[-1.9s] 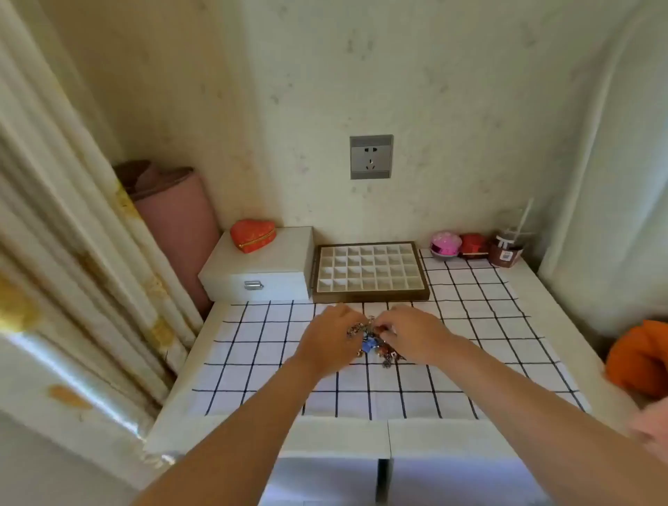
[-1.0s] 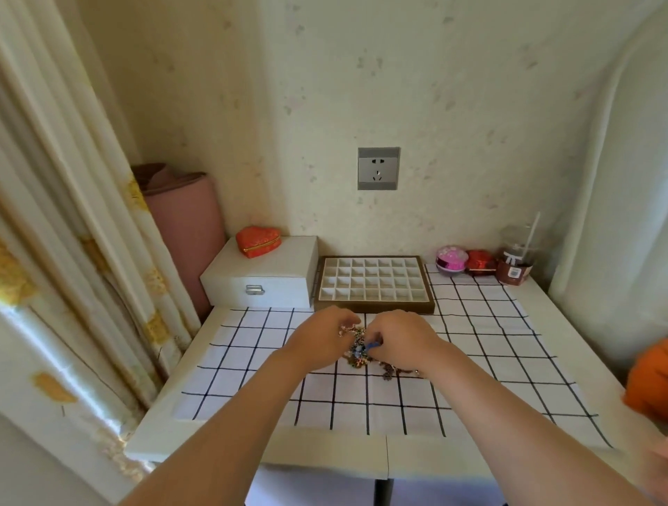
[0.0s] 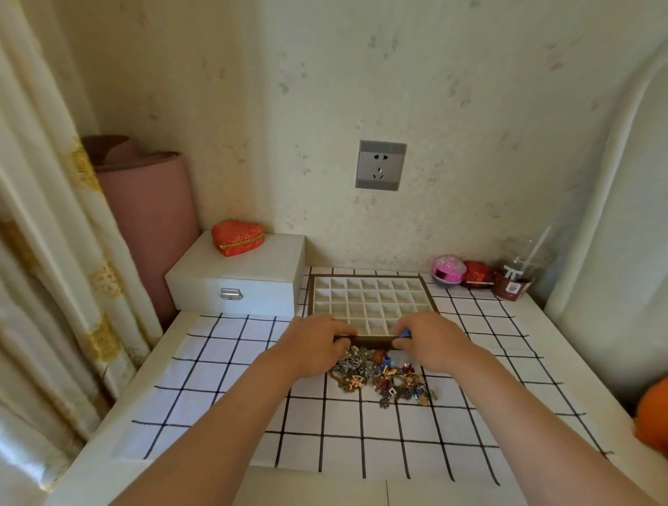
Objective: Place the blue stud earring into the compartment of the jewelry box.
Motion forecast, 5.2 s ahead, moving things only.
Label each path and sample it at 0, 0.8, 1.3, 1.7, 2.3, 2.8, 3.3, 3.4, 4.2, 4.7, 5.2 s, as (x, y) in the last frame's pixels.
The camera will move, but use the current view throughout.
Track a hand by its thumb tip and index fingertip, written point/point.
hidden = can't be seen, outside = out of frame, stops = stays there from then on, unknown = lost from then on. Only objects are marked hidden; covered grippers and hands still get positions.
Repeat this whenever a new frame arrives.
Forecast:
brown jewelry tray with white compartments: (372, 307) (370, 321) stops
blue stud earring: (404, 333) (347, 289) (324, 296) (329, 308) (311, 315) (312, 331) (314, 340) stops
left hand: (349, 334)/(358, 324) (350, 303)/(347, 289) (329, 302)/(342, 300) (333, 311)/(336, 313) (308, 307)/(311, 309) (310, 316)/(312, 318) (307, 337)/(313, 331) (308, 336)/(315, 330) (314, 339)/(320, 328) (314, 337)/(324, 332) (365, 353)/(376, 349)
right hand: (393, 339)/(392, 332) (350, 291)/(342, 287) (327, 296)/(324, 297) (332, 308)/(326, 299) (315, 307)/(306, 305) (316, 324)/(316, 322) (311, 325)/(310, 330) (313, 325)/(323, 338) (333, 324)/(316, 329) (339, 331)/(313, 335) (390, 350)/(379, 351)

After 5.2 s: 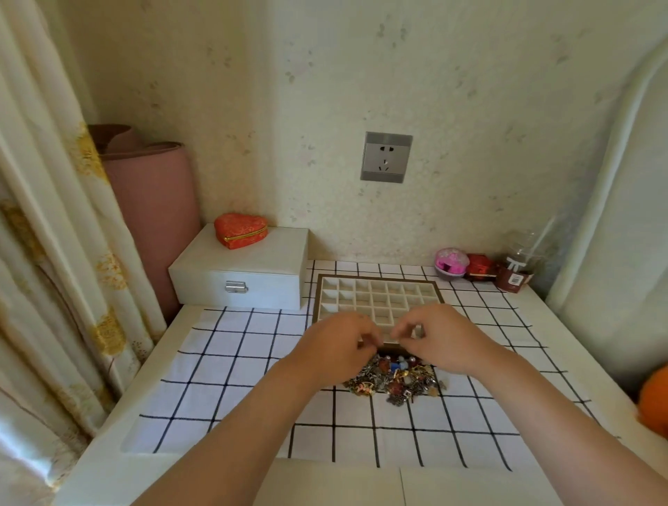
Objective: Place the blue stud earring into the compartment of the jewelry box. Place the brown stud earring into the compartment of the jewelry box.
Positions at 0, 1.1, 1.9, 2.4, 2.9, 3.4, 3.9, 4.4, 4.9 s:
blue stud earring: (398, 365) (397, 335) (339, 299) (339, 298) (344, 298) (345, 328) (336, 327) (343, 329) (343, 329)
left hand: (376, 343)/(386, 339) (393, 333)/(395, 323) (339, 296)/(346, 288) (336, 283)/(342, 276) (341, 299)/(345, 300) (340, 319)/(342, 324) (339, 329)/(346, 319) (344, 327)/(347, 319) (342, 337)/(349, 320)
right hand: (400, 341)/(389, 341) (399, 322)/(398, 326) (344, 312)/(340, 312) (337, 309)/(333, 289) (346, 296)/(333, 288) (348, 321)/(348, 316) (337, 319)/(344, 320) (358, 325)/(341, 330) (360, 329)/(341, 331)

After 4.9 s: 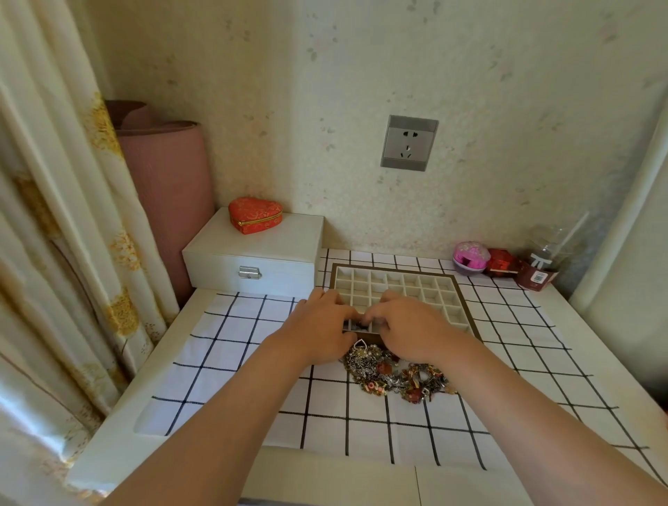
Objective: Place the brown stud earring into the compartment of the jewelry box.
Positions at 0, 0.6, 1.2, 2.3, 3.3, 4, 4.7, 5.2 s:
small dark brown stud earring with pearl: hidden hidden (415, 311) (377, 320) hidden hidden (376, 327) (376, 327)
small dark brown stud earring with pearl: hidden hidden hidden hidden (432, 358) (426, 352) (396, 295) (388, 320)
left hand: (357, 329)/(365, 311) (393, 350)/(396, 343) (417, 314)/(413, 306) (371, 334)/(372, 311) (428, 354)/(430, 349) (421, 349)/(425, 342) (402, 301)/(395, 284) (373, 337)/(383, 321)
right hand: (376, 322)/(355, 322) (399, 351)/(381, 347) (413, 313)/(411, 313) (375, 319)/(376, 324) (439, 355)/(424, 354) (427, 352)/(421, 353) (398, 294)/(395, 297) (391, 314)/(389, 322)

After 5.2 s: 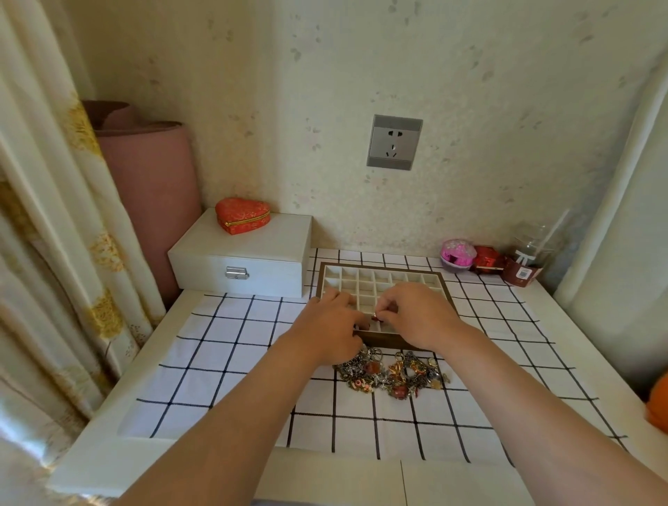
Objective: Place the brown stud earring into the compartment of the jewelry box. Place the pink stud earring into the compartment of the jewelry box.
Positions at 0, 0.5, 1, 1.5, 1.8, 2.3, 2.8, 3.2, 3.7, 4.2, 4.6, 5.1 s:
pinkish-red bead earring: (373, 367) (373, 367) (373, 367) (373, 367) (373, 367) (373, 367) (367, 365) (379, 322) (387, 313) (372, 324) (388, 310) (384, 321)
left hand: (360, 335)/(371, 319) (352, 335)/(365, 312) (352, 329)/(364, 309) (367, 342)/(374, 313) (370, 331)/(374, 316) (355, 329)/(365, 315) (358, 371)/(367, 364) (381, 335)/(382, 317) (382, 313)/(385, 309) (367, 323)/(369, 316) (382, 307)/(390, 303) (379, 307)/(384, 302)
right hand: (378, 312)/(375, 320) (366, 319)/(361, 325) (385, 313)/(371, 322) (383, 320)/(366, 323) (382, 321)/(362, 319) (380, 317)/(365, 319) (371, 369)/(364, 362) (386, 317)/(372, 313) (401, 308)/(383, 302) (379, 329)/(369, 326) (391, 307)/(386, 309) (376, 310)/(384, 321)

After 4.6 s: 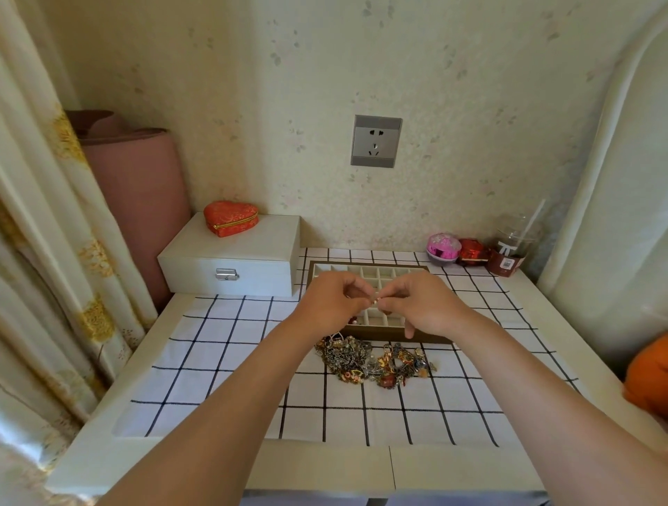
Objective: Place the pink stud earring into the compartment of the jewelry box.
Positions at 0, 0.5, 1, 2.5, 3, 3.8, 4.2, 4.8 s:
pinkish-red bead earring: (375, 304) (372, 314) (378, 316) hidden (374, 318) stops
pinkish-red bead earring: (387, 380) (387, 380) (387, 380) (380, 310) (375, 296) (350, 298) (344, 299) (363, 282)
left hand: (368, 300)/(375, 296) (366, 301)/(371, 296) (381, 313)/(383, 311) (385, 318)/(383, 312) (369, 293)/(381, 290) (340, 305)/(343, 301) (334, 292)/(340, 289) (359, 277)/(360, 272)
right hand: (377, 300)/(372, 303) (363, 304)/(372, 314) (391, 311)/(377, 315) (385, 316)/(383, 307) (389, 284)/(388, 279) (348, 303)/(341, 291) (344, 296)/(355, 311) (365, 274)/(361, 284)

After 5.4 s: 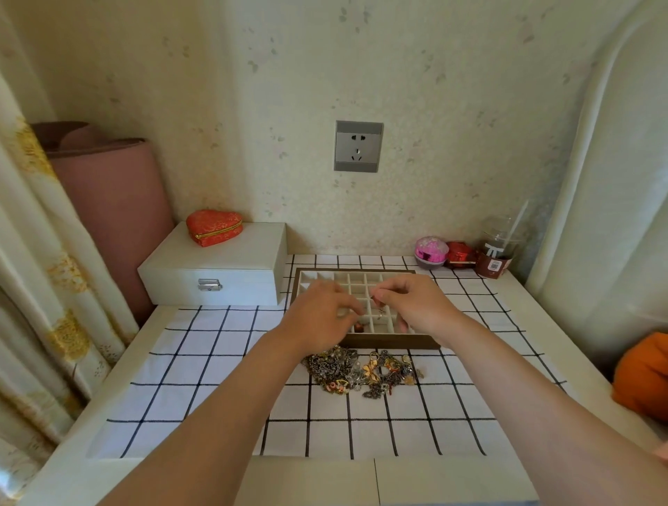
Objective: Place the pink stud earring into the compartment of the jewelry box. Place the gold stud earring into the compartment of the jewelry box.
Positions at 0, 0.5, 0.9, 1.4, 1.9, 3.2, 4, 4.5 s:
pinkish-red bead earring: (377, 302) (361, 319) (365, 325) (365, 325) (365, 325) (365, 325) hidden hidden
gold stud earring: hidden hidden hidden hidden hidden (378, 300) (379, 321) (381, 327)
left hand: (360, 311)/(368, 310) (357, 325)/(364, 324) (358, 323)/(366, 309) (357, 329)/(364, 316) (361, 338)/(365, 315) (376, 306)/(372, 299) (375, 328)/(381, 313) (378, 339)/(385, 314)
right hand: (376, 290)/(369, 293) (357, 311)/(358, 316) (373, 303)/(361, 306) (377, 316)/(359, 319) (380, 317)/(362, 317) (383, 293)/(379, 292) (379, 321)/(378, 326) (398, 311)/(380, 319)

